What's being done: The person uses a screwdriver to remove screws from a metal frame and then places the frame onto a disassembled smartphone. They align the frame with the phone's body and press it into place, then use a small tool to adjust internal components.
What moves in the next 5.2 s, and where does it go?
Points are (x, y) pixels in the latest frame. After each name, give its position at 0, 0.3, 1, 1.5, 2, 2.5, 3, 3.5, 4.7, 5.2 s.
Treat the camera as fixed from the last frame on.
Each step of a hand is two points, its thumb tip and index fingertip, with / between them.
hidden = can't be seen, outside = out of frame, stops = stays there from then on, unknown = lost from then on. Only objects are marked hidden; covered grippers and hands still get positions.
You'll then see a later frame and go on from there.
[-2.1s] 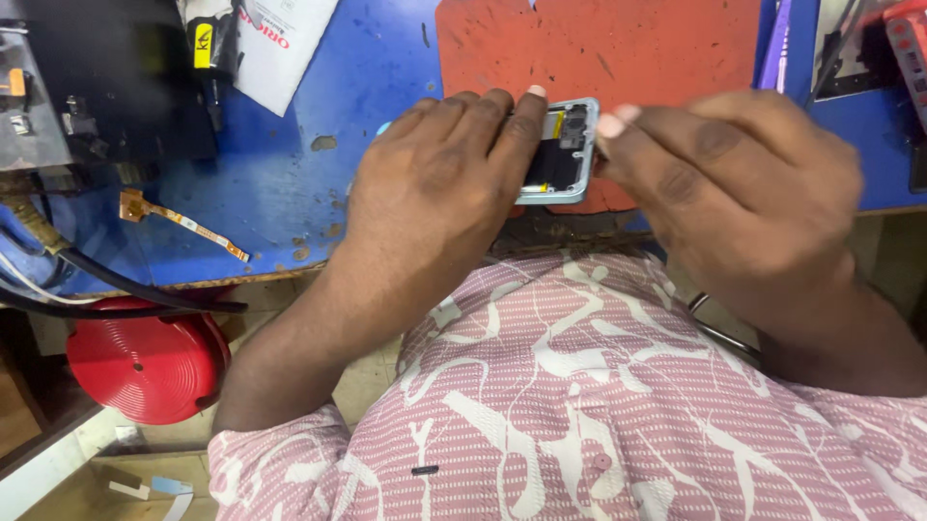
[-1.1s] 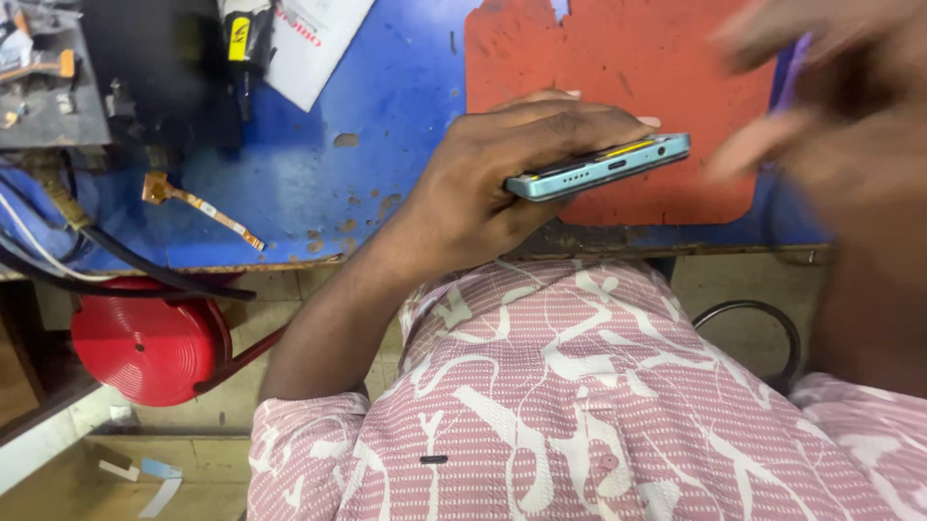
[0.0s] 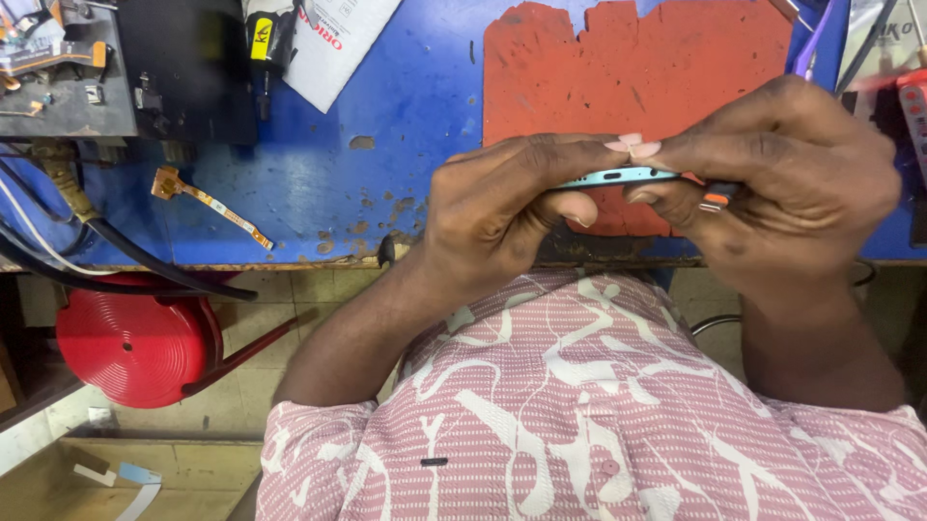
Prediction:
light blue smartphone: (611, 174) (609, 177) (596, 186) (583, 190) (547, 202) (511, 205) (478, 188) (481, 174) (588, 159) (594, 156)
black charging cable: (717, 195) (704, 201) (748, 197) (700, 206) (654, 221) (626, 210) (610, 195) (626, 185) (704, 195) hidden
left hand: (592, 211)/(604, 163) (599, 206)/(588, 163) (600, 230)/(593, 174) (565, 191)/(567, 177) (546, 232)/(524, 201) (488, 236)/(472, 199) (424, 212)/(415, 179) (413, 202)/(403, 172) (674, 189)/(674, 173) (684, 183)/(750, 81)
right hand: (637, 191)/(663, 147) (614, 204)/(641, 158) (646, 184)/(676, 157) (612, 197)/(634, 173) (582, 211)/(607, 190) (570, 193)/(592, 178) (565, 188)/(580, 171) (580, 178)/(593, 160) (728, 236)/(725, 190) (692, 216)/(721, 188)

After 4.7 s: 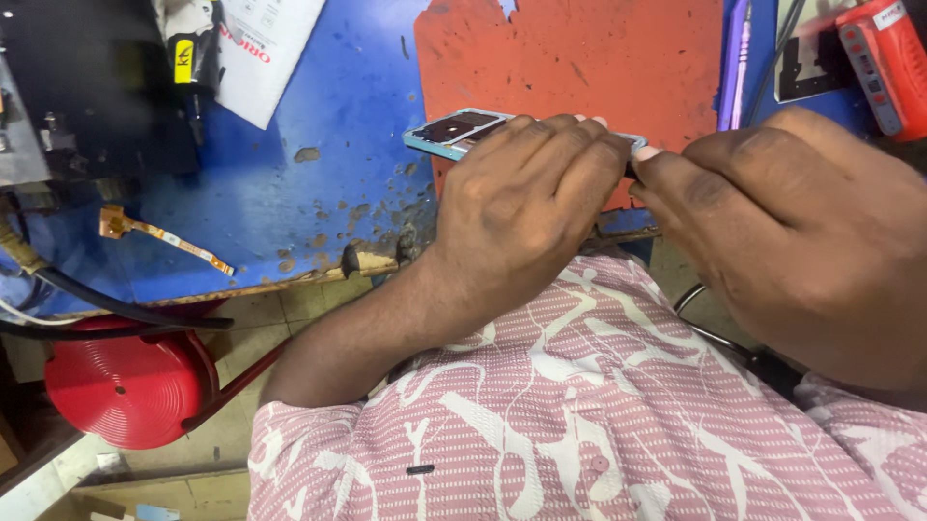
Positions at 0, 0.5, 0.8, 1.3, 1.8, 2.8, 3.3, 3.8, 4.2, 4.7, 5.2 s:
light blue smartphone: (521, 142) (532, 138) (574, 133) (574, 133) (575, 131) (590, 73) (558, 101) (560, 111) (561, 112) (594, 91) (575, 127)
left hand: (612, 164)/(606, 147) (629, 156)/(667, 44) (553, 139)/(555, 122) (558, 140)/(542, 138) (552, 137)/(546, 129) (453, 76)/(474, 56) (511, 85)/(508, 49) (519, 97)/(515, 62) (520, 99)/(512, 56) (631, 208)/(542, 72) (482, 112)/outside
right hand: (665, 205)/(651, 159) (630, 189)/(650, 157) (647, 146)/(672, 124) (637, 146)/(660, 139) (617, 136)/(630, 124) (629, 121)/(640, 99) (601, 150)/(610, 133) (603, 159)/(606, 124) (605, 163)/(609, 134) (633, 140)/(613, 118) (619, 174)/(595, 147)

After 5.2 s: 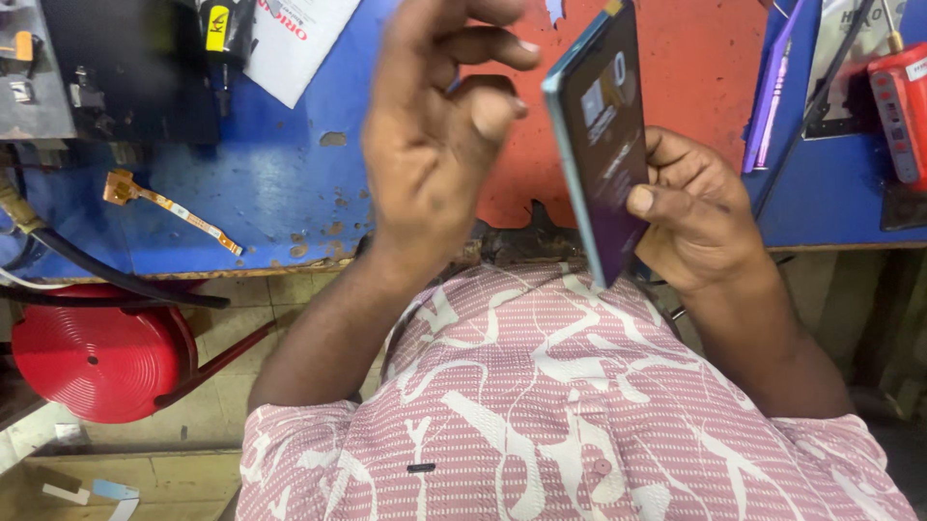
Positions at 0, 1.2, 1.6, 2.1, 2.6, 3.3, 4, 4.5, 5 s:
light blue smartphone: (600, 142) (587, 150) (596, 151) (596, 149) (595, 157) (571, 149) (555, 154) (569, 160) (562, 159)
left hand: (532, 121)/outside (549, 163)/(556, 73) (561, 173)/(564, 66) (552, 159)/(559, 72) (550, 141)/(556, 82) (356, 104)/(380, 88) (534, 202)/(556, 83) (539, 210)/(556, 77) (536, 214)/(551, 75)
right hand: (640, 193)/(617, 164) (622, 189)/(587, 165) (627, 188)/(597, 163) (626, 189)/(595, 163) (625, 194)/(594, 165) (610, 153)/(606, 147) (612, 198)/(619, 114) (627, 203)/(650, 87) (635, 201)/(664, 90)

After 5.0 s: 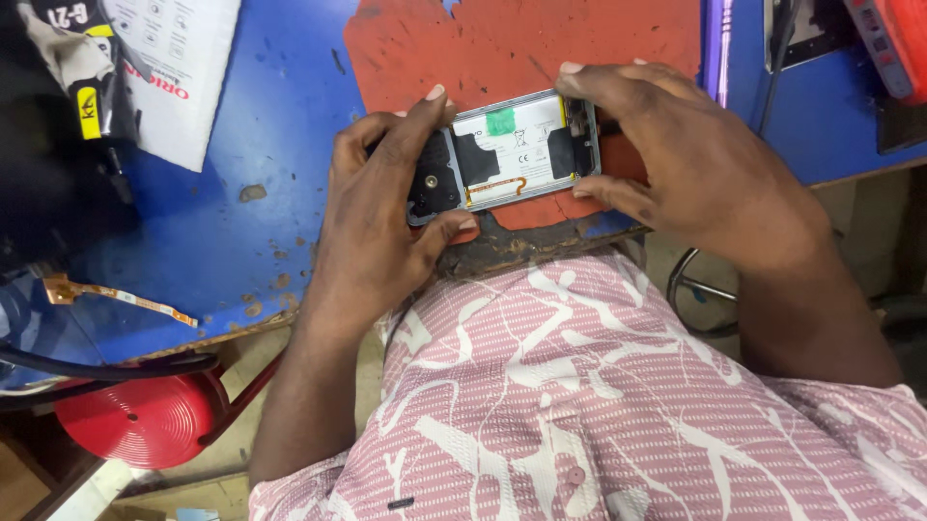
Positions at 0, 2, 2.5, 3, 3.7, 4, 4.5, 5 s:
light blue smartphone: (500, 156) (505, 133) stops
purple metal screwdriver: (726, 41) hidden hidden hidden outside outside outside (501, 58)
right hand: (575, 194)/(571, 74) outside unknown

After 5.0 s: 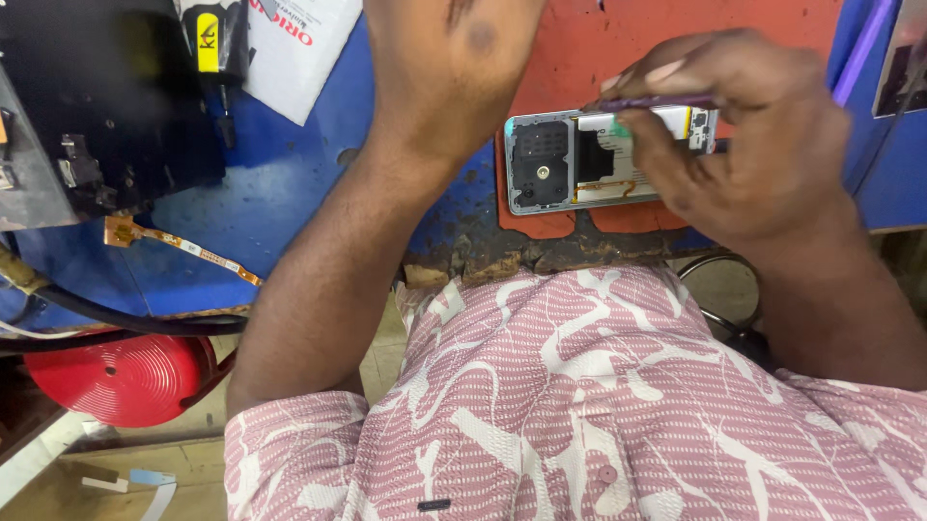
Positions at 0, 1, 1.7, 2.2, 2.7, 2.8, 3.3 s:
purple metal screwdriver: (681, 101) hidden hidden hidden hidden hidden outside
right hand: (631, 104)/(669, 69) (584, 131)/(602, 102) (581, 150)/(585, 122) (682, 27)/outside unknown

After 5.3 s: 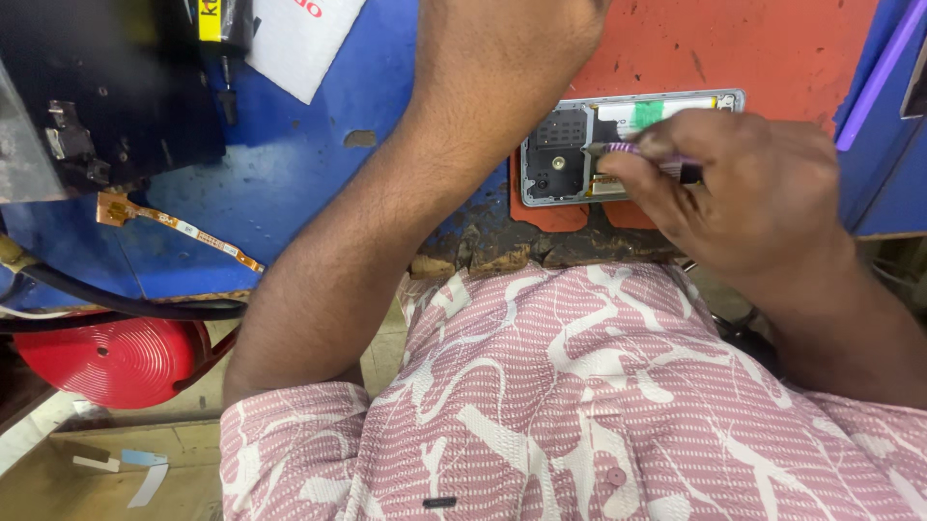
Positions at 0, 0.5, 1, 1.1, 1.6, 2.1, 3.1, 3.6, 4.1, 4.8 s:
purple metal screwdriver: (659, 153) (640, 161) (634, 161) (669, 140) (887, 6) (862, 35) (660, 208) (637, 216) (619, 205) (610, 202)
left hand: outside/(565, 11) outside outside outside (699, 38)/(660, 17) (695, 49)/(654, 24) unknown
right hand: (616, 166)/(655, 138) (586, 176)/(629, 153) (592, 187)/(621, 151) (592, 183)/(626, 153) (850, 14)/(811, 26) (798, 44)/(781, 33) (634, 207)/(681, 220) (614, 223)/(647, 219) (596, 232)/(636, 221) (594, 237)/(626, 218)

